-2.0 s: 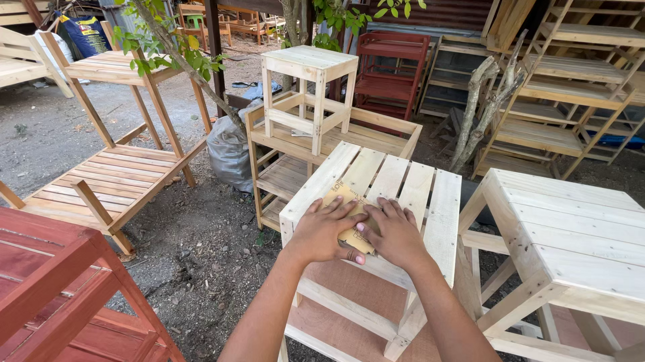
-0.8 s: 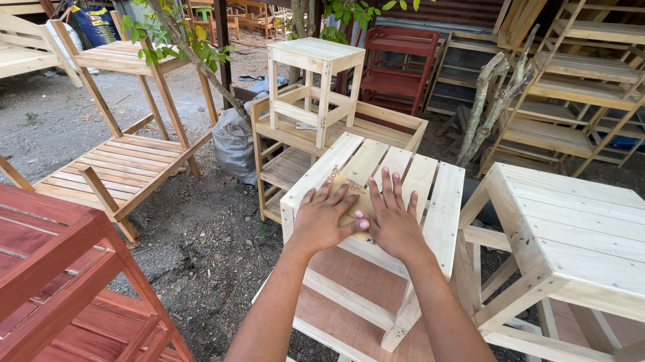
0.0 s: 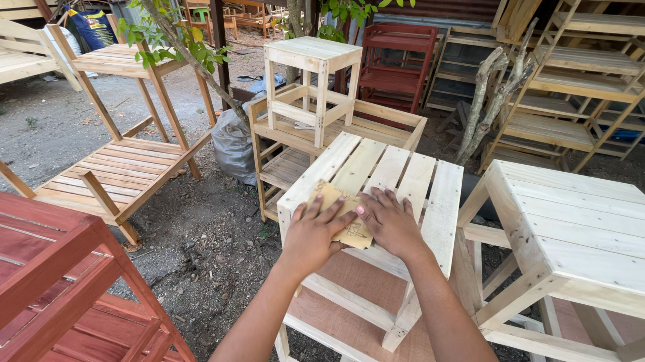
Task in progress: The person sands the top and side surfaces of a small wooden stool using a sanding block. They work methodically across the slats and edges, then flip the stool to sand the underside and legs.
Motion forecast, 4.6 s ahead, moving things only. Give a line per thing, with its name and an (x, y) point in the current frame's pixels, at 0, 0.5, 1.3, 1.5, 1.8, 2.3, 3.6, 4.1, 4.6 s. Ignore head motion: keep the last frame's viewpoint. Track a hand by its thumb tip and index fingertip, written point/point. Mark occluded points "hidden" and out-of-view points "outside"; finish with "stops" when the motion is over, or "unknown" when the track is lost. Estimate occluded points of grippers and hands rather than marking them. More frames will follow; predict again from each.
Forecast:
tan and black sandpaper: (343, 212) (304, 199) (284, 199) (307, 209) (285, 199) (323, 218) (316, 211) (324, 209) (330, 212)
left hand: (349, 249)/(359, 211) (331, 221)/(321, 197) (312, 219)/(300, 197) (324, 230)/(313, 203) (313, 221)/(302, 200) (336, 239)/(327, 210) (333, 234)/(321, 209) (339, 233)/(335, 215) (342, 238)/(339, 215)
right hand: (359, 209)/(363, 195) (365, 204)/(372, 184) (360, 208)/(368, 191) (361, 212)/(364, 194) stops

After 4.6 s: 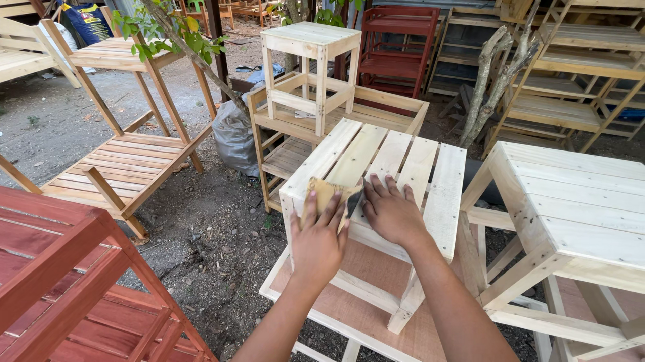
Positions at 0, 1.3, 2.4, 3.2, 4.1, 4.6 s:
tan and black sandpaper: (333, 199) (330, 199) (328, 206) (332, 206) (277, 186) (275, 181)
left hand: (346, 225)/(342, 202) (349, 216)/(341, 190) (340, 220)/(333, 191) (340, 220)/(333, 191) (306, 202)/(298, 189) (298, 194)/(284, 175)
right hand: (366, 203)/(367, 182) (366, 204)/(367, 180) (368, 203)/(368, 182) (368, 202)/(368, 181) (355, 202)/(347, 187) (355, 203)/(347, 188)

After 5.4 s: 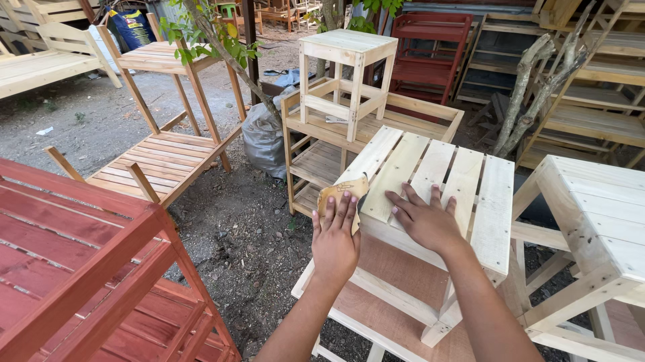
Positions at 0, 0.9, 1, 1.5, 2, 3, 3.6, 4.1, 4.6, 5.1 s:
tan and black sandpaper: (343, 199) (339, 193) (346, 198) (364, 209) (335, 192) (343, 193) (319, 189) (345, 201) (385, 217) (402, 223)
small pale stool with gapped slats: (425, 197) (438, 203) (439, 205) (435, 204) (434, 205) (431, 203) (418, 199) stops
left hand: (349, 215)/(341, 188) (360, 225)/(356, 196) (361, 227)/(357, 197) (364, 229)/(365, 198) (359, 221)/(354, 198) (361, 214)/(353, 193) (333, 206)/(324, 200) (374, 221)/(365, 198) (394, 240)/(384, 209) (398, 248)/(398, 219)
right hand: (393, 210)/(387, 194) (393, 210)/(396, 191) (394, 210)/(397, 191) (400, 212)/(403, 196) (401, 221)/(406, 203) (485, 237)/(480, 217) (483, 237)/(472, 222) (483, 232)/(465, 220) (478, 231)/(459, 217) (477, 228)/(458, 214)

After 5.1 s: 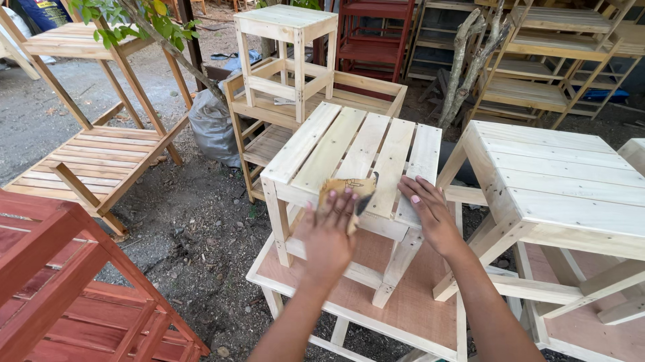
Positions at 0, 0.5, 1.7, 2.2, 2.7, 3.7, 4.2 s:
tan and black sandpaper: (348, 197) (390, 212) (370, 207) (387, 215) (327, 194) (337, 193) (354, 203)
left hand: (345, 220)/(344, 193) (381, 240)/(383, 211) (362, 220)/(353, 193) (377, 238)/(375, 203) (337, 223)/(336, 193) (340, 221)/(345, 197) (359, 235)/(370, 208)
right hand: (414, 194)/(398, 183) (416, 197)/(397, 188) (416, 196)/(401, 187) (423, 199)/(403, 189) (431, 198)/(407, 189) (436, 195)/(413, 187) (451, 200)/(428, 185)

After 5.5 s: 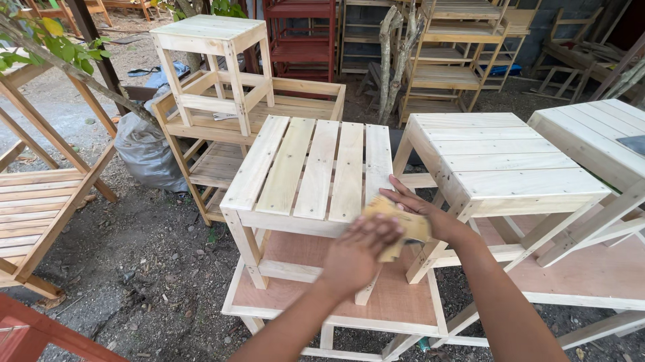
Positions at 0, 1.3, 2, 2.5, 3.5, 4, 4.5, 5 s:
tan and black sandpaper: (397, 223) (366, 217) (286, 227) (284, 233) (328, 236) (331, 231) (331, 229) (289, 227)
left hand: (384, 252)/(402, 225) (368, 243)/(379, 213) (328, 222)/(314, 202) (326, 223)/(309, 207) (361, 233)/(344, 213) (352, 228)/(338, 209) (355, 228)/(343, 210) (330, 222)/(319, 206)
right hand: (394, 220)/(380, 191) (390, 214)/(372, 199) (333, 190)/(319, 177) (324, 190)/(309, 176) stops

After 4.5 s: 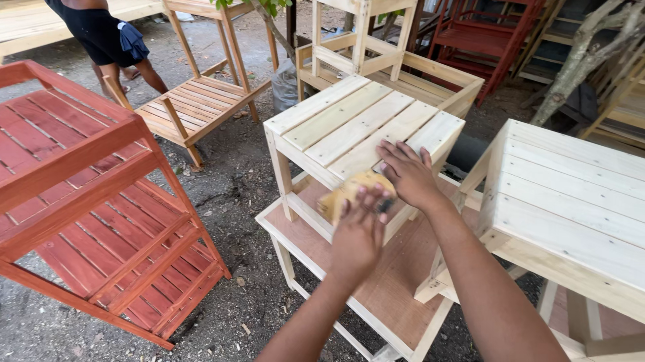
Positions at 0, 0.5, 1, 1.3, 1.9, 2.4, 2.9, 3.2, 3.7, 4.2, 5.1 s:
tan and black sandpaper: (355, 198) (321, 178) (314, 174) (338, 186) (308, 171) (284, 154) (283, 149) (330, 177) (327, 178) (313, 173) (304, 148)
left hand: (376, 209)/(378, 188) (358, 192)/(359, 175) (354, 188)/(352, 169) (363, 201)/(367, 185) (340, 176)/(339, 160) (309, 152)/(307, 141) (301, 149)/(290, 137) (343, 176)/(329, 154) (344, 180)/(339, 159) (337, 180)/(334, 171) (316, 141)/(306, 135)
right hand: (384, 167)/(378, 148) (382, 166)/(377, 148) (383, 164)/(376, 146) (382, 164)/(378, 147) (386, 165)/(380, 148) (392, 169)/(385, 152) (400, 175)/(393, 158) (406, 178)/(399, 159) (408, 180)/(403, 163) (404, 180)/(400, 161) (396, 186)/(439, 194)

